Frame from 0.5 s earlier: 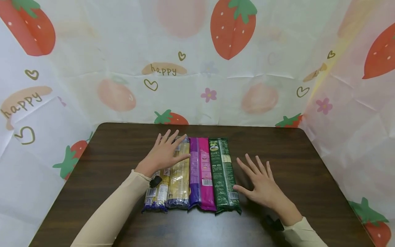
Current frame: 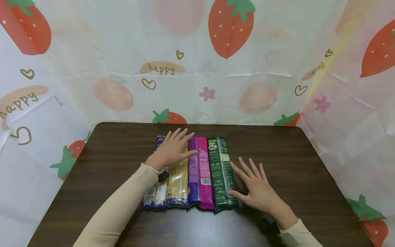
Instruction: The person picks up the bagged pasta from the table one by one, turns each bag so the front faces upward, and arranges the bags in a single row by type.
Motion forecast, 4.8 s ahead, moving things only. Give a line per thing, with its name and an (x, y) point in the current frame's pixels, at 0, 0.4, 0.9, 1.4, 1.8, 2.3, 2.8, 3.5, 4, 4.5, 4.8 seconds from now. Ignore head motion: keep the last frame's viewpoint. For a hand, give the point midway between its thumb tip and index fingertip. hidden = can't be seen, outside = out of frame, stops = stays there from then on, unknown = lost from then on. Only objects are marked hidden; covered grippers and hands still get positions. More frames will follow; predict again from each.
green pasta bag with red label: (222, 173) (222, 173) (222, 173) (222, 173) (222, 173) (222, 173) (223, 173) (223, 171) (219, 168) (218, 164) (220, 162)
left hand: (194, 141) (203, 141) (210, 141) (213, 141) (213, 143) (213, 143) (210, 142) (209, 140) (204, 139) (203, 138) (203, 136)
right hand: (225, 174) (221, 178) (218, 183) (216, 188) (216, 189) (217, 187) (219, 186) (221, 183) (222, 181) (224, 175) (227, 170)

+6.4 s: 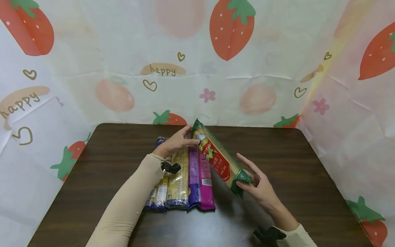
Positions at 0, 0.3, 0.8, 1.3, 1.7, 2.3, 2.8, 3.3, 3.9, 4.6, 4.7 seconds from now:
green pasta bag with red label: (219, 157) (216, 158) (216, 158) (214, 159) (220, 160) (230, 159) (233, 158) (237, 156) stops
left hand: (195, 132) (194, 132) (195, 130) (198, 131) (204, 133) (219, 136) (222, 139) (225, 140) (225, 142) (220, 143) (219, 142)
right hand: (232, 165) (231, 169) (229, 170) (225, 173) (228, 174) (234, 171) (236, 168) (239, 164) (241, 167) (238, 166) (236, 166)

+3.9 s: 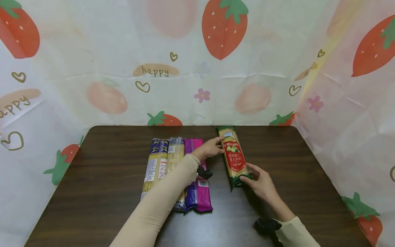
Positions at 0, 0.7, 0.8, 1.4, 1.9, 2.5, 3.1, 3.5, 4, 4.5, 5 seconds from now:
left hand: (220, 142) (216, 143) (214, 142) (198, 138) (190, 140) (190, 142) (190, 143) (191, 144) (191, 145) (191, 145) (192, 142)
right hand: (237, 167) (234, 165) (232, 166) (221, 168) (210, 175) (201, 182) (196, 186) (194, 190) (193, 188) (197, 186) (201, 185)

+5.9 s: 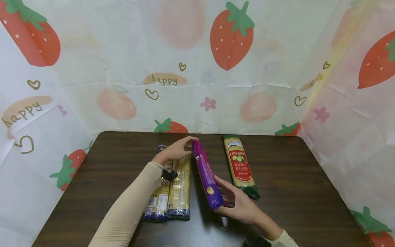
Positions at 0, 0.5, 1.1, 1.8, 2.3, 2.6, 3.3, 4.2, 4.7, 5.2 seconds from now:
purple and pink pasta bag: (207, 174) (207, 175) (209, 171) (210, 168) (211, 167) (210, 166) (209, 168) (213, 168) stops
left hand: (194, 144) (193, 144) (192, 138) (193, 139) (193, 139) (192, 139) (195, 139) (205, 143) stops
right hand: (210, 186) (210, 183) (212, 178) (214, 176) (216, 174) (217, 175) (214, 180) (216, 177) stops

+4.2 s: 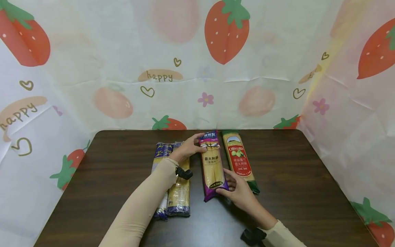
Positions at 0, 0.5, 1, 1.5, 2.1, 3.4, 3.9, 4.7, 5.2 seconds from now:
left hand: (203, 140) (204, 141) (204, 141) (202, 142) (187, 142) (182, 147) stops
right hand: (216, 174) (217, 174) (217, 175) (220, 174) (207, 178) (182, 190) (178, 192) (175, 192) (181, 190)

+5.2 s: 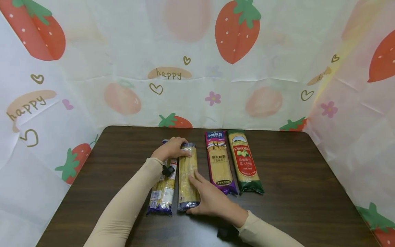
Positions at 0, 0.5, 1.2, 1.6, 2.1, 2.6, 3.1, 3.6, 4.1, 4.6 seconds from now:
clear pasta bag with navy label: (188, 176) (194, 174) (198, 170) (200, 167) (201, 162) (201, 161) (199, 162) (198, 163) (199, 161) (197, 164)
left hand: (188, 146) (185, 144) (187, 146) (187, 142) (189, 135) (189, 133) (188, 133) (186, 131) (185, 130) (187, 134)
right hand: (186, 187) (195, 184) (199, 178) (202, 174) (205, 168) (205, 168) (204, 170) (202, 173) (202, 171) (200, 175)

